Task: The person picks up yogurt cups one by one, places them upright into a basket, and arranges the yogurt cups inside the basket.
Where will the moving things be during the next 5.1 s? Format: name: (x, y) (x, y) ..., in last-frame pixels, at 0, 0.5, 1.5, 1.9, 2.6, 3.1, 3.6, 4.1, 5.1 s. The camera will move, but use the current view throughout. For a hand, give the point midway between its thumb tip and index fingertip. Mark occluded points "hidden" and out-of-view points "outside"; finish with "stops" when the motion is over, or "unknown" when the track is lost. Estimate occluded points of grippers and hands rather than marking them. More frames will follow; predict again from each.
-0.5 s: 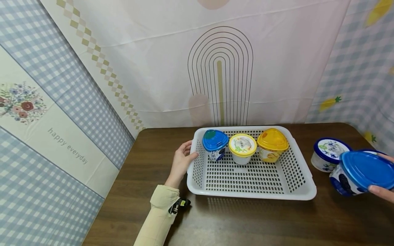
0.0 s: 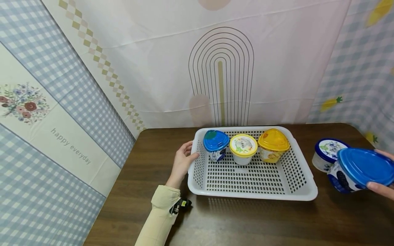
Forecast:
yogurt cup with blue triangular lid: (361, 170) (354, 166) (338, 155) (332, 153) (312, 150) (303, 150) (292, 150) (279, 151) (247, 164)
right hand: (371, 163) (362, 159) (345, 147) (340, 145) (318, 143) (309, 143) (298, 143) (285, 144) (253, 157)

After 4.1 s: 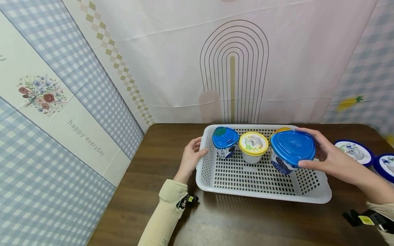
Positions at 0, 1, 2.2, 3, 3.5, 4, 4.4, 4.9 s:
yogurt cup with blue triangular lid: (291, 151) (257, 163) (244, 170) (241, 171) (238, 168) (235, 164) stops
right hand: (298, 144) (264, 156) (249, 164) (246, 166) (248, 162) stops

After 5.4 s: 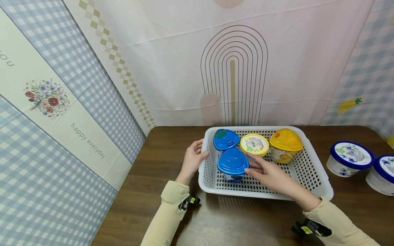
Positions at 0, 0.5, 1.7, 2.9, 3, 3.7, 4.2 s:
right hand: (247, 161) (262, 160) (328, 130) (348, 132) (348, 133) (351, 141) (347, 145)

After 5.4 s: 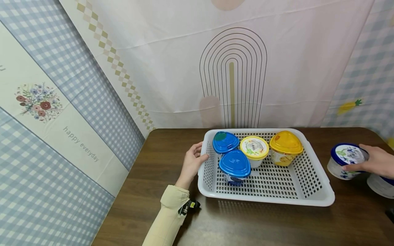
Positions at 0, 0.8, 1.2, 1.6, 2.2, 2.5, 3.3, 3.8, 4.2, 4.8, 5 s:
round white yogurt cup with navy rim: (347, 161) (345, 157) (344, 151) (341, 141) (336, 135) (330, 136) (311, 146) (302, 152) (292, 160) (279, 168) (276, 170)
right hand: (357, 156) (353, 151) (353, 145) (353, 135) (347, 127) (339, 130) (315, 143) (304, 149) (293, 156) (279, 164) (276, 165)

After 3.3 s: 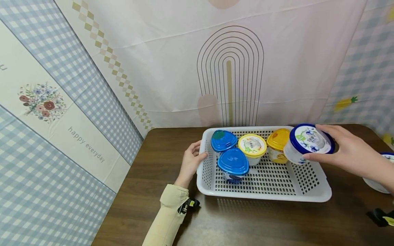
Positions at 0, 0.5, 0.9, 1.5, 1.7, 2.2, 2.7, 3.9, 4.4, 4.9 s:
yogurt cup with blue triangular lid: (233, 165) (233, 165) (233, 165) (233, 165) (233, 165) (233, 165) (233, 165) (233, 165) (230, 168) (226, 168)
round white yogurt cup with navy rim: (308, 143) (299, 149) (289, 157) (276, 166) (273, 168) (271, 167) (268, 166) (263, 177) (260, 177) (255, 175)
right hand: (312, 141) (301, 146) (290, 153) (276, 162) (274, 163) (271, 162) (268, 162) (269, 168) (265, 168) (261, 167)

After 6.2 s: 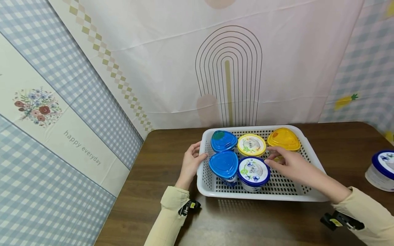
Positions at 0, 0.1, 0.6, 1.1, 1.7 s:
right hand: (267, 155) (269, 153) (282, 150) (297, 148) (318, 147)

